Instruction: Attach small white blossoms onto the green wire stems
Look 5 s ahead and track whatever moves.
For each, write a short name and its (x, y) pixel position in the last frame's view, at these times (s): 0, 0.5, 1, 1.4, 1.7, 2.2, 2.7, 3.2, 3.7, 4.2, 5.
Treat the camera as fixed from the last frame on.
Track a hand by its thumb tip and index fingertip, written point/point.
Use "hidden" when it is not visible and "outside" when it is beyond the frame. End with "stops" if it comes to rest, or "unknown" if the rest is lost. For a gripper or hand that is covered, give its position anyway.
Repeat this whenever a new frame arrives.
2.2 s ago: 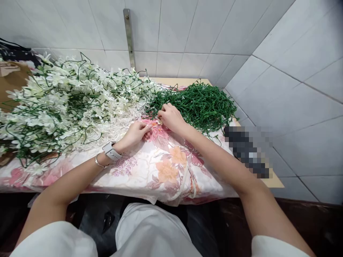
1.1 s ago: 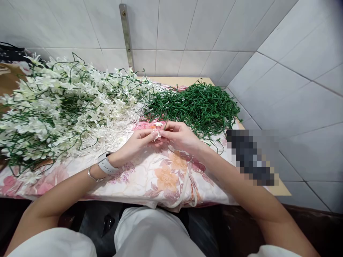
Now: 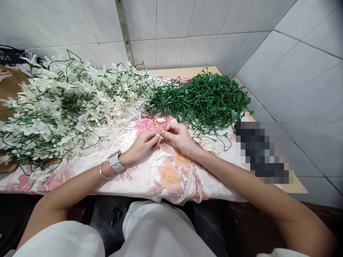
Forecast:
small white blossom: (159, 135) (159, 136) hidden hidden hidden (148, 138) (148, 130) (149, 131) (151, 129) (156, 131) (156, 131)
left hand: (160, 138)/(158, 147) (161, 137)/(159, 147) (148, 132)/(137, 139) (146, 128)/(147, 130) (155, 141)/(150, 140) (145, 139)/(151, 139) (151, 132)/(151, 130) (152, 131)/(154, 131) (154, 130)/(153, 131) (157, 129)/(154, 131) (157, 127)/(160, 125)
right hand: (159, 132)/(166, 136) (158, 134)/(166, 138) (170, 117)/(165, 116) (165, 121)/(162, 123) (167, 120)/(164, 123) (170, 121)/(170, 121) (170, 128)/(166, 130) (172, 129)/(165, 130) (163, 130)/(163, 129) (159, 131)/(159, 133) (160, 133)/(157, 133)

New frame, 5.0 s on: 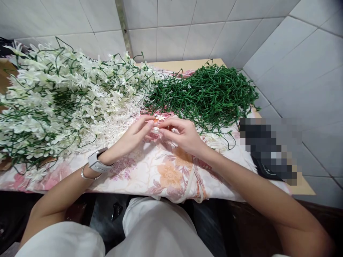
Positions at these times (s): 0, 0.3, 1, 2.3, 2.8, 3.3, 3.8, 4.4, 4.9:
small white blossom: (155, 129) (154, 129) (154, 129) (156, 134) (157, 135) (158, 136) (153, 133) (150, 133) (147, 134)
green wire stem: hidden hidden hidden (161, 133) (160, 135) (160, 137) (166, 128) (163, 129) (159, 129)
small white blossom: hidden hidden hidden hidden hidden hidden (175, 121) (161, 132) (144, 117)
left hand: (157, 124)/(160, 122) (158, 130)/(155, 145) (158, 130)/(153, 143) (157, 135)/(151, 143) (158, 138)/(153, 144) (159, 138)/(153, 144) (155, 135)/(150, 141) (158, 132)/(158, 126) (144, 118)/(141, 120)
right hand: (160, 131)/(156, 131) (169, 123)/(165, 120) (169, 124)/(166, 126) (161, 133)/(165, 139) (160, 136)/(166, 142) (160, 137)/(166, 143) (177, 114)/(174, 118) (162, 131)/(161, 133) (164, 154)/(163, 151)

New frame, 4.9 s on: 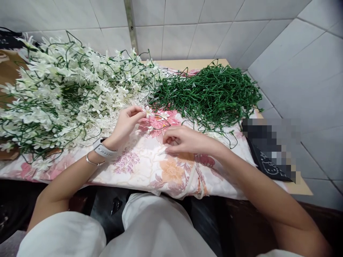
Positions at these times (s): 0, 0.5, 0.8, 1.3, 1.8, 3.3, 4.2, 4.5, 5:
small white blossom: (151, 129) (151, 129) (151, 129) (151, 129) (151, 129) (151, 129) (151, 129) (151, 129) (153, 139)
green wire stem: (163, 125) (163, 125) (163, 125) (163, 125) (163, 125) (163, 125) (163, 125) (162, 130) (161, 137)
small white blossom: (148, 113) (151, 116) (152, 118) (161, 124) (156, 119) (162, 126) (146, 111) (149, 115) (154, 123)
left hand: (149, 113)/(146, 115) (153, 119)/(148, 120) (153, 119)/(148, 122) (161, 127)/(156, 129) (156, 123)/(153, 123) (165, 131)/(170, 134) (149, 114)/(148, 120) (149, 119)/(145, 128) (152, 126)/(149, 134)
right hand: (166, 150)/(165, 147) (169, 131)/(169, 129) (166, 129)/(165, 127) (165, 131)/(165, 131) (172, 119)/(171, 120) (168, 141)/(159, 137) (165, 116)/(161, 117) (162, 113)/(159, 115) (164, 122)/(162, 124)

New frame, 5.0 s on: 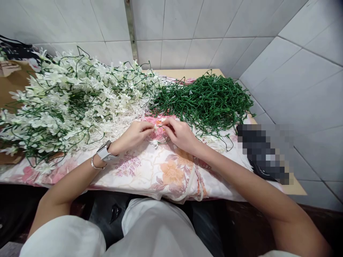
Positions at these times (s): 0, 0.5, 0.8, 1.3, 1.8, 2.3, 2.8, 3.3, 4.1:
left hand: (153, 130)/(150, 137) (157, 133)/(154, 139) (157, 131)/(154, 137) (158, 132)/(154, 138) (158, 132)/(153, 138) (139, 102)/(139, 109) (140, 173)/(137, 178) (135, 236)/(132, 234) (127, 134)/(126, 133)
right hand: (164, 127)/(163, 128) (162, 132)/(161, 134) (161, 132)/(160, 133) (163, 132)/(162, 135) (163, 131)/(163, 137) (167, 122)/(167, 120) (166, 125)/(165, 125) (167, 124)/(166, 126) (167, 125)/(167, 129)

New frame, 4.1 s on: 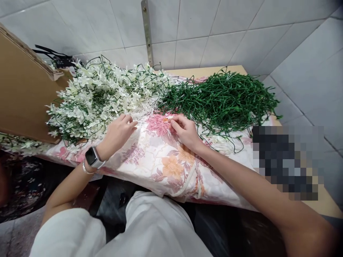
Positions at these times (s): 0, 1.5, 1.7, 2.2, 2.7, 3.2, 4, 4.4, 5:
small white blossom: hidden (162, 125) (163, 125) (162, 127) (163, 129) (163, 128) (161, 133) (160, 128) (158, 125)
left hand: (135, 127)/(135, 127) (160, 127)/(163, 123) (162, 129)/(164, 126) (162, 130)/(163, 126) (162, 130)/(163, 126) (163, 126)/(167, 132) (166, 136)/(163, 141) (162, 129)/(163, 135) (161, 127)/(162, 131)
right hand: (171, 122)/(171, 126) (167, 126)/(168, 125) (165, 127)/(166, 126) (167, 128)/(166, 129) (167, 129)/(165, 130) (168, 130)/(164, 132) (163, 133)/(166, 134) (167, 108)/(164, 110) (172, 111)/(176, 107)

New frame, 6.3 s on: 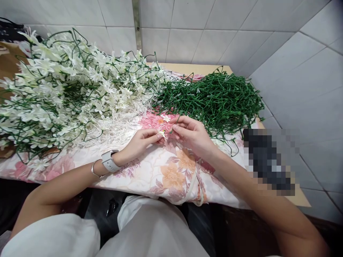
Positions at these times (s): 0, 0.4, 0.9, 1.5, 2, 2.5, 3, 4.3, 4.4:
small white blossom: (162, 133) (161, 132) (161, 135) (162, 138) (162, 142) (156, 131) (156, 134) hidden hidden
green wire stem: (176, 124) (175, 143) (182, 147) (181, 153) (178, 159) (177, 136) (172, 143) (170, 146) (170, 146)
small white blossom: hidden hidden (167, 118) (167, 118) (167, 118) (167, 118) (166, 118) (160, 133) (159, 135)
left hand: (164, 136)/(164, 142) (162, 133)/(161, 140) (163, 137)/(158, 143) (162, 139)/(159, 146) (163, 142)/(158, 149) (157, 134)/(152, 143) (150, 129)/(142, 137) (159, 130)/(157, 131) (159, 130)/(152, 136)
right hand: (172, 127)/(172, 124) (169, 131)/(167, 136) (170, 134)/(171, 141) (167, 140)/(168, 145) (166, 142)/(166, 146) (179, 121)/(174, 123) (171, 120)/(167, 122) (171, 133)/(170, 136) (174, 132)/(173, 135)

